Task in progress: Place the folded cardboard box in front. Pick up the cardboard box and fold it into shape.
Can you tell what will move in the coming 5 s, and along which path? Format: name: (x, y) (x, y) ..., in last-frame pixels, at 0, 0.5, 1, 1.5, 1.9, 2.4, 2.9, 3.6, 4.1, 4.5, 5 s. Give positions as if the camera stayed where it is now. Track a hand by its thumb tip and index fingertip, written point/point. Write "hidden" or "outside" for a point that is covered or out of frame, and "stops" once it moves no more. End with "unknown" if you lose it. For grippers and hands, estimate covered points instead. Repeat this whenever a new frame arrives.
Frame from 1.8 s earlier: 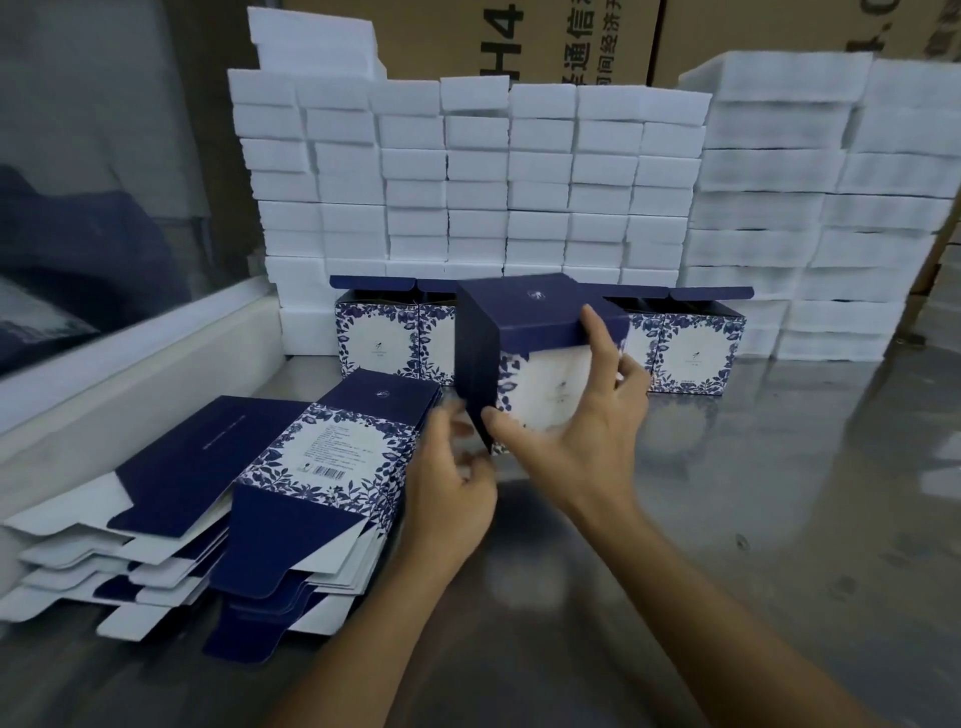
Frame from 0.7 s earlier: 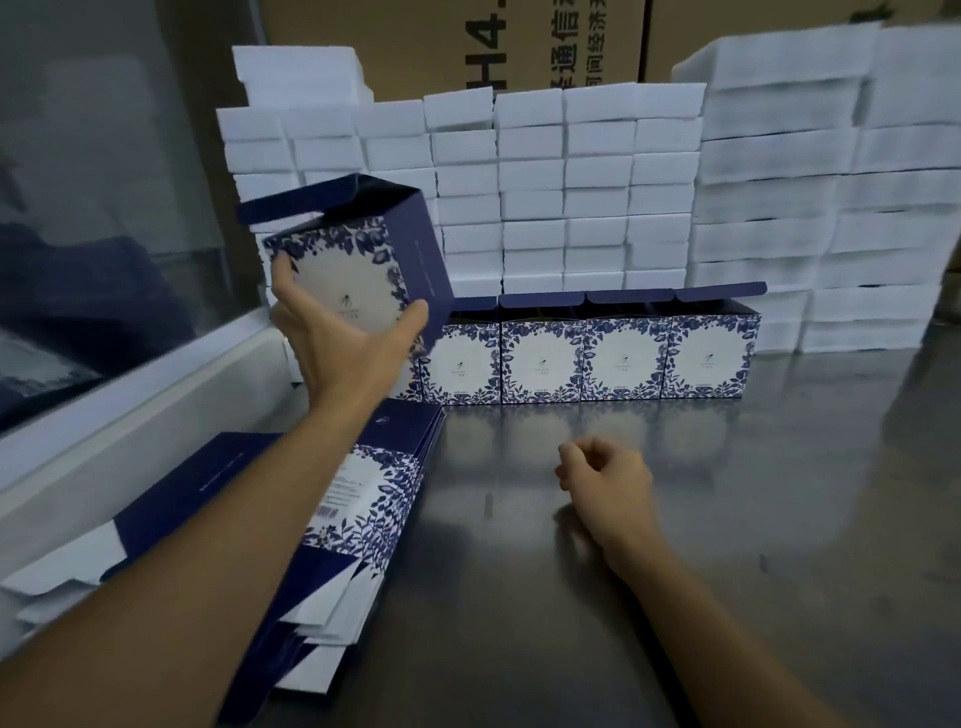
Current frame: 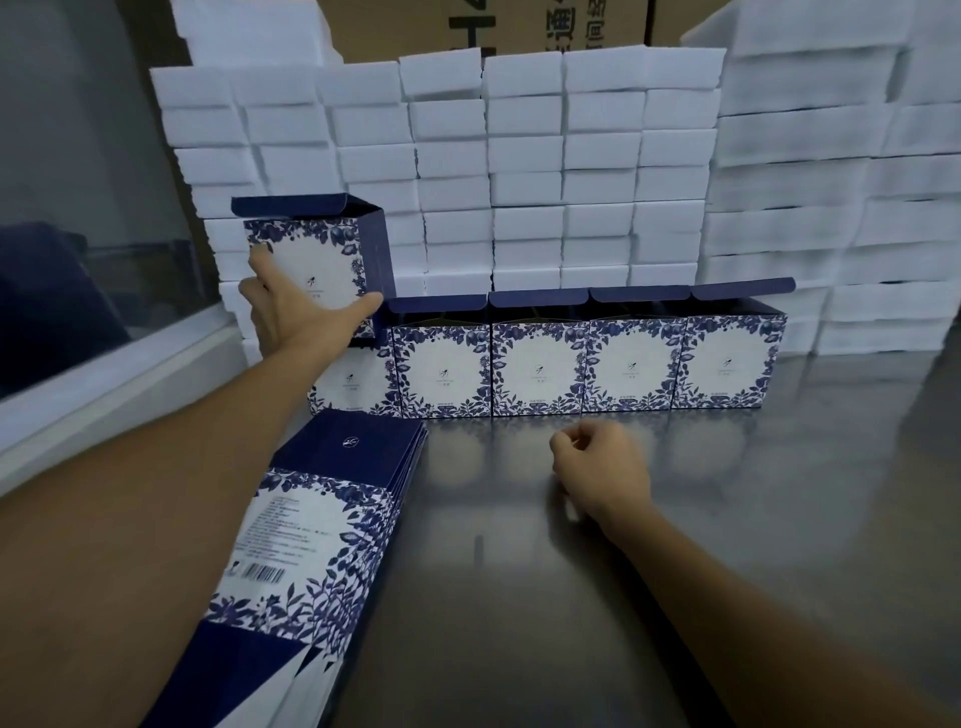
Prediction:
navy floral cardboard box: (285, 540) (285, 540) (285, 540) (203, 579) (194, 584) (177, 555) (352, 482) (553, 561) (568, 495) (512, 511) (610, 518)
left hand: (379, 293)/(273, 245) (376, 332)/(301, 302) (408, 445)/(369, 420) (389, 513)/(317, 499) (375, 506)/(318, 506) (331, 543)/(339, 452) (490, 598)/(523, 501) (434, 507)/(402, 483) (465, 526)/(506, 539) unknown
right hand: (560, 437)/(557, 454) (565, 438)/(558, 455) (581, 471)/(579, 497) (637, 501)/(625, 517) (639, 504)/(627, 516) (609, 511)/(600, 534) (550, 495)/(513, 507) (706, 483)/(700, 469) (708, 434)/(642, 402) (567, 498)/(545, 433) (697, 447)/(609, 443)

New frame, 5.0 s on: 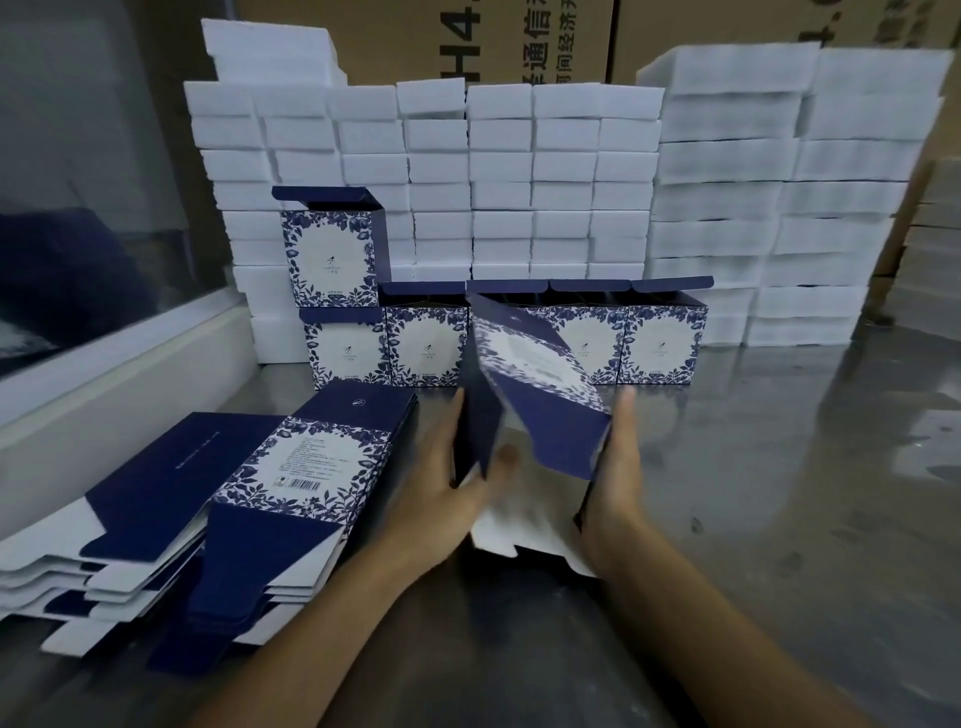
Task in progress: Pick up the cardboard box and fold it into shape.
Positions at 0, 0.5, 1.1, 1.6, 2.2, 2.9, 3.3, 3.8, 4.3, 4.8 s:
navy floral cardboard box: (533, 420) (450, 412) (504, 402) (468, 384) (504, 405) (489, 374) (495, 382) (503, 392) (498, 405) (499, 416)
left hand: (525, 452)/(476, 375) (415, 434)/(441, 434) (423, 393)/(422, 449) (384, 391)/(410, 418) (441, 413)/(431, 471) (469, 436)/(470, 479) (485, 439)/(483, 488) (479, 443)/(469, 487) (467, 452)/(453, 482) (457, 456)/(434, 364)
right hand: (603, 385)/(545, 386) (483, 489)/(497, 383) (633, 384)/(664, 369) (562, 451)/(545, 364) (545, 417)/(545, 412) (492, 442)/(510, 503) (510, 441)/(523, 504) (547, 420)/(548, 480) (586, 425)/(583, 475) (560, 412)/(555, 385)

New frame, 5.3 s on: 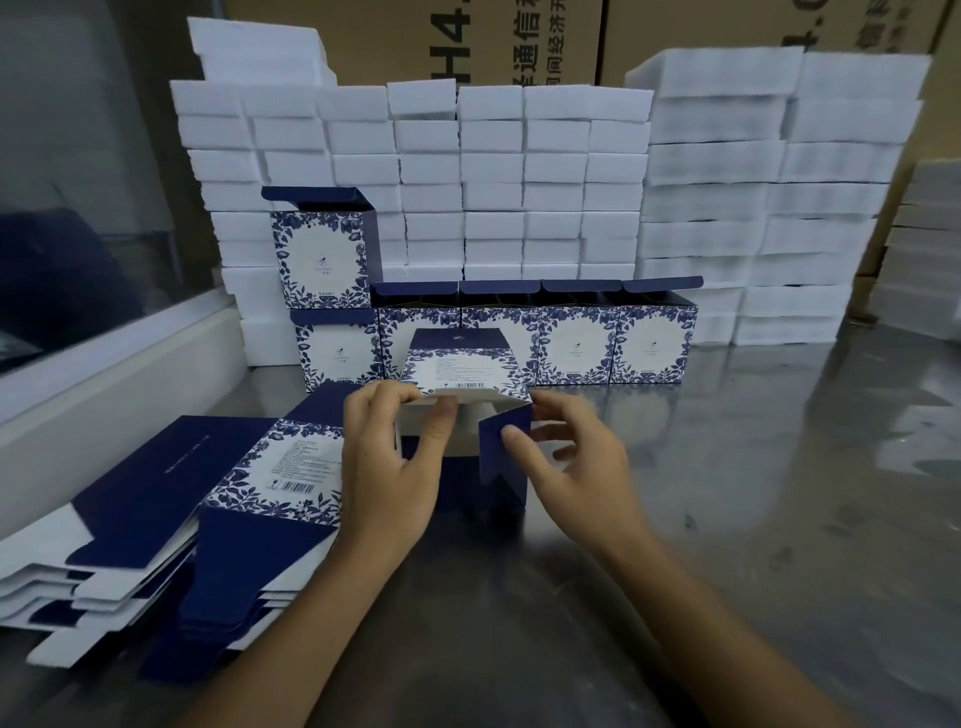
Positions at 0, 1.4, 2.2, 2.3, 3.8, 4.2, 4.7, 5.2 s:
navy floral cardboard box: (466, 413) (478, 419) (499, 434) (502, 434) (499, 423) (496, 413) (496, 421) (499, 421)
left hand: (451, 393)/(435, 401) (465, 410)/(445, 409) (461, 421)/(433, 455) (448, 419)/(427, 461) (458, 427)/(456, 384) (448, 417)/(454, 399) (469, 438)/(457, 396) (477, 456)/(456, 393)
right hand: (509, 430)/(523, 394) (506, 445)/(533, 377) (568, 387)/(571, 418) (568, 388)/(570, 419) (540, 412)/(536, 406) (487, 418)/(486, 410) (519, 411)/(521, 407) (542, 406)/(546, 399)

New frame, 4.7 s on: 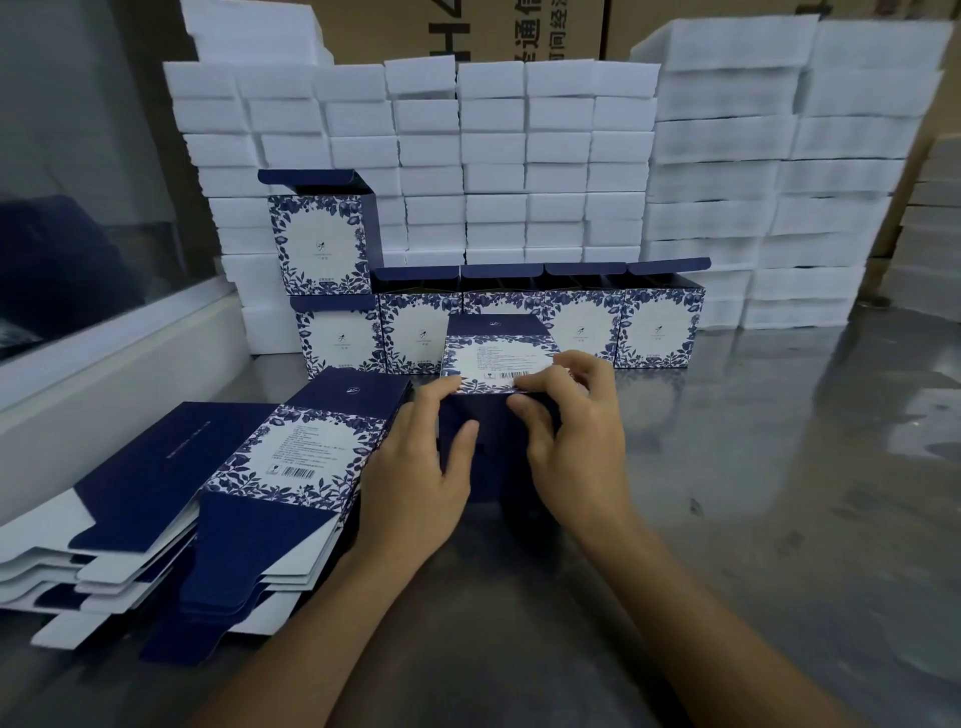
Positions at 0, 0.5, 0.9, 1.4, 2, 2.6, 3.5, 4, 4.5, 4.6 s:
navy floral cardboard box: (497, 405) (500, 405) (489, 413) (486, 367) (477, 391) (483, 411) (502, 399) (490, 396) stops
left hand: (470, 422)/(457, 380) (479, 441)/(456, 377) (478, 447)/(424, 374) (451, 421)/(430, 395) (484, 422)/(419, 373) (498, 440)/(435, 387) (513, 495)/(457, 438) (509, 482)/(444, 425) (515, 477)/(438, 393) (517, 452)/(430, 375)
right hand: (521, 395)/(523, 391) (544, 390)/(548, 382) (510, 444)/(545, 378) (541, 395)/(548, 404) (501, 417)/(519, 386) (496, 421)/(549, 362) (591, 400)/(586, 433) (549, 406)/(554, 449) (536, 397)/(521, 448) (538, 390)/(516, 412)

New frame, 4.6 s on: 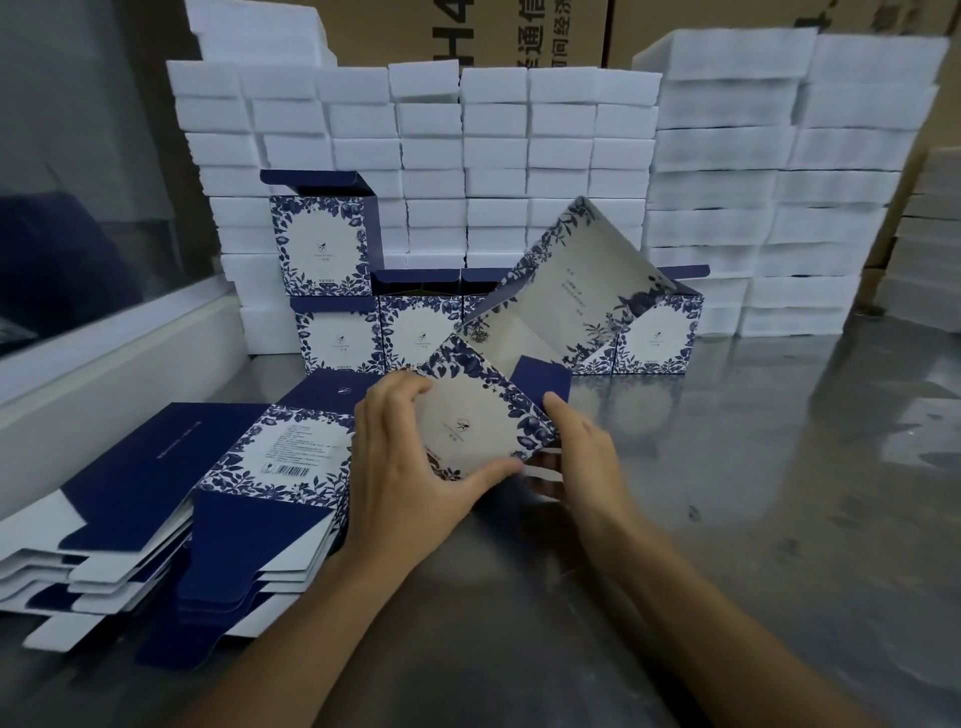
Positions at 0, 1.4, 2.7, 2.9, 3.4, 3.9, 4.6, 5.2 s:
navy floral cardboard box: (488, 398) (505, 412) (526, 413) (522, 433) (502, 436) (506, 443) (505, 439) (497, 429)
left hand: (518, 456)/(432, 379) (403, 392)/(418, 440) (475, 413)/(475, 437) (457, 407)/(452, 390) (423, 387)/(426, 386) (454, 395)/(450, 364) (439, 388)/(440, 363) (463, 399)/(468, 374)
right hand: (539, 395)/(516, 416) (577, 370)/(561, 362) (595, 348)/(577, 366) (611, 353)/(574, 381) (584, 366)/(529, 393) (569, 389)/(556, 387) (572, 375)/(557, 355) (487, 406)/(476, 387)

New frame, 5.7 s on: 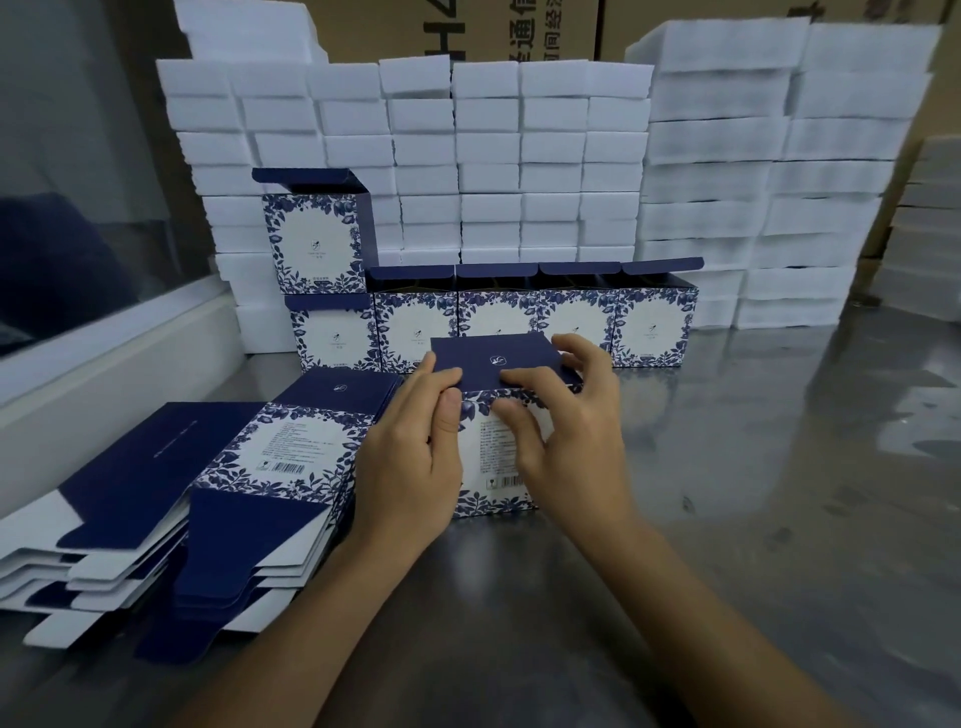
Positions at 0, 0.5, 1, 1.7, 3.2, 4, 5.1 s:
navy floral cardboard box: (499, 428) (497, 427) (472, 430) (502, 436) (496, 424) (496, 424) (409, 378)
left hand: (449, 391)/(455, 369) (450, 392)/(456, 367) (440, 397)/(410, 346) (423, 397)/(426, 361) (448, 397)/(452, 377) (444, 400)/(447, 368) (479, 432)/(324, 343)
right hand: (504, 397)/(510, 378) (534, 387)/(542, 374) (523, 423)/(543, 375) (460, 454)/(550, 344) (521, 391)/(525, 376) (561, 377)/(559, 377) (467, 429)/(462, 416)

